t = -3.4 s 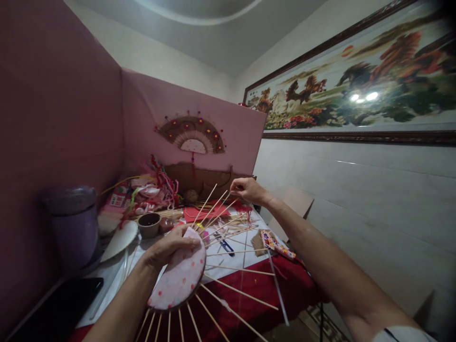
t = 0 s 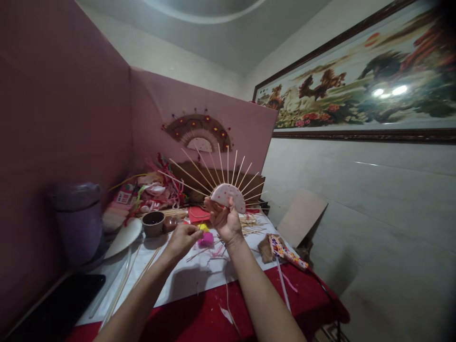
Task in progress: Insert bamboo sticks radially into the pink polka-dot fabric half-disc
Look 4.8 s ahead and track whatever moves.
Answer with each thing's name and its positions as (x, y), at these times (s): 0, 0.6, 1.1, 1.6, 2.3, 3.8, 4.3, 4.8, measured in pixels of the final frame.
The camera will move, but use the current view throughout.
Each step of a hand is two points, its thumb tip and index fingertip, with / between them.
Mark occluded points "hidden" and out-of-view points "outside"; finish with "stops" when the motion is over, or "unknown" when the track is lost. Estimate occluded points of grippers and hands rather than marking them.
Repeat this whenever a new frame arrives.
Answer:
pink polka-dot half-disc with bamboo sticks: (228, 198) (243, 206) (232, 204) (231, 204) (234, 204) (234, 204) (234, 206) (226, 204)
jute twine: hidden (211, 276) (191, 297) (213, 308) hidden (210, 297) stops
small pink fabric scrap: (227, 314) (227, 314) (227, 314) (227, 314) hidden (196, 270) hidden hidden
right hand: (231, 198)/(213, 198) (244, 204)/(232, 201) (233, 204)/(222, 203) (232, 204)/(222, 202) (234, 203)/(226, 201) (232, 204)/(229, 201) (231, 205)/(230, 201) (226, 207)/(219, 205)

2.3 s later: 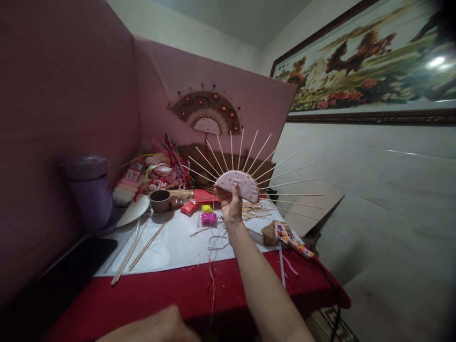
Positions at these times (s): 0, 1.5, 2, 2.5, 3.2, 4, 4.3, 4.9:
pink polka-dot half-disc with bamboo sticks: (237, 185) (237, 186) (237, 187) (228, 185) (219, 187) (221, 195) stops
jute twine: hidden (205, 266) (205, 266) (205, 266) (198, 256) (195, 258) stops
right hand: (237, 184)/(230, 182) (235, 185)/(232, 182) (234, 186)/(233, 183) (228, 187)/(221, 185) (219, 189)/(212, 189) (210, 196)/(211, 195) stops

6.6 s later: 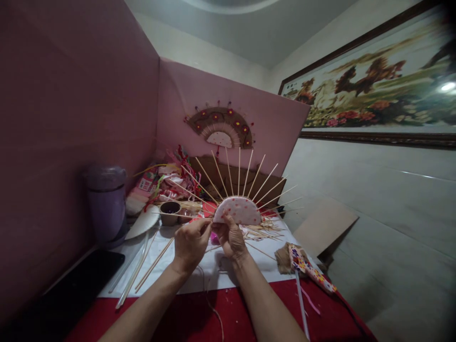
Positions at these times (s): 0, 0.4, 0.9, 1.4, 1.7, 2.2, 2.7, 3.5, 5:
pink polka-dot half-disc with bamboo sticks: (237, 210) (240, 207) (258, 204) (259, 206) (254, 205) (243, 207) (238, 209) stops
jute twine: (207, 290) (203, 288) (190, 277) (183, 281) (190, 300) (194, 295) (192, 296) (195, 288) hidden
left hand: (211, 225)/(214, 224) (198, 217)/(198, 223) (190, 211)/(192, 213) (195, 227)/(197, 226) (205, 256)/(211, 258) (218, 226)/(219, 218) (216, 225)/(212, 228) (217, 224)/(216, 230) unknown
right hand: (225, 212)/(222, 214) (226, 212)/(224, 213) (246, 204)/(242, 208) (251, 203)/(247, 203) (246, 203)/(238, 203) (232, 207)/(224, 211) (230, 210)/(224, 215) (228, 212)/(224, 212) (228, 210)/(227, 211)

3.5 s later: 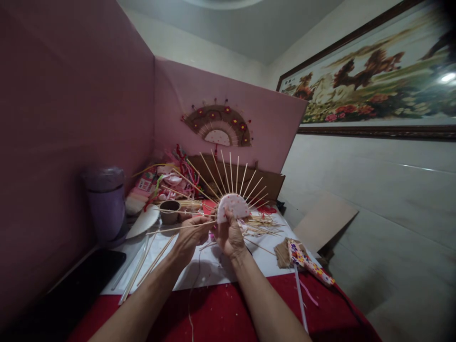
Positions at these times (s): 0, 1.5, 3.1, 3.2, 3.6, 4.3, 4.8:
jute twine: (194, 283) hidden hidden hidden hidden (144, 270) (145, 267)

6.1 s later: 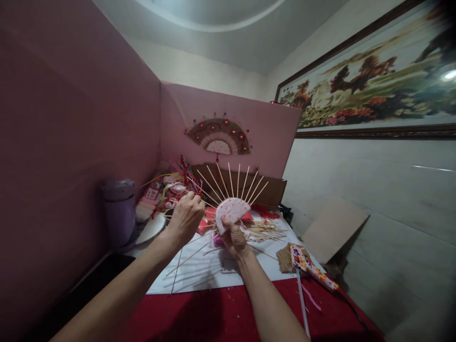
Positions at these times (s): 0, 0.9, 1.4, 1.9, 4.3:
jute twine: (177, 271) (197, 271) (201, 268) (190, 271) (155, 275)
left hand: (200, 211)/(202, 213) (214, 226)/(212, 231) (220, 218)/(218, 222) (207, 223)/(204, 228) (184, 213)/(179, 220)
right hand: (223, 219)/(225, 218) (221, 220)/(221, 220) (220, 220)/(217, 223) (219, 220)/(219, 221) (232, 219)/(229, 214)

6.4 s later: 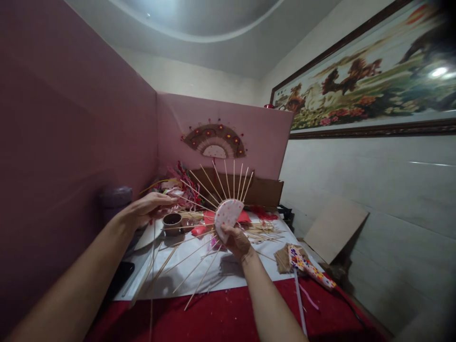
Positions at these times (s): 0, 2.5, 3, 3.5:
jute twine: (152, 266) (224, 243) (192, 316) (187, 279)
left hand: (179, 203)/(173, 208) (250, 254)/(252, 262) (238, 243)/(236, 250) (220, 211)/(213, 215)

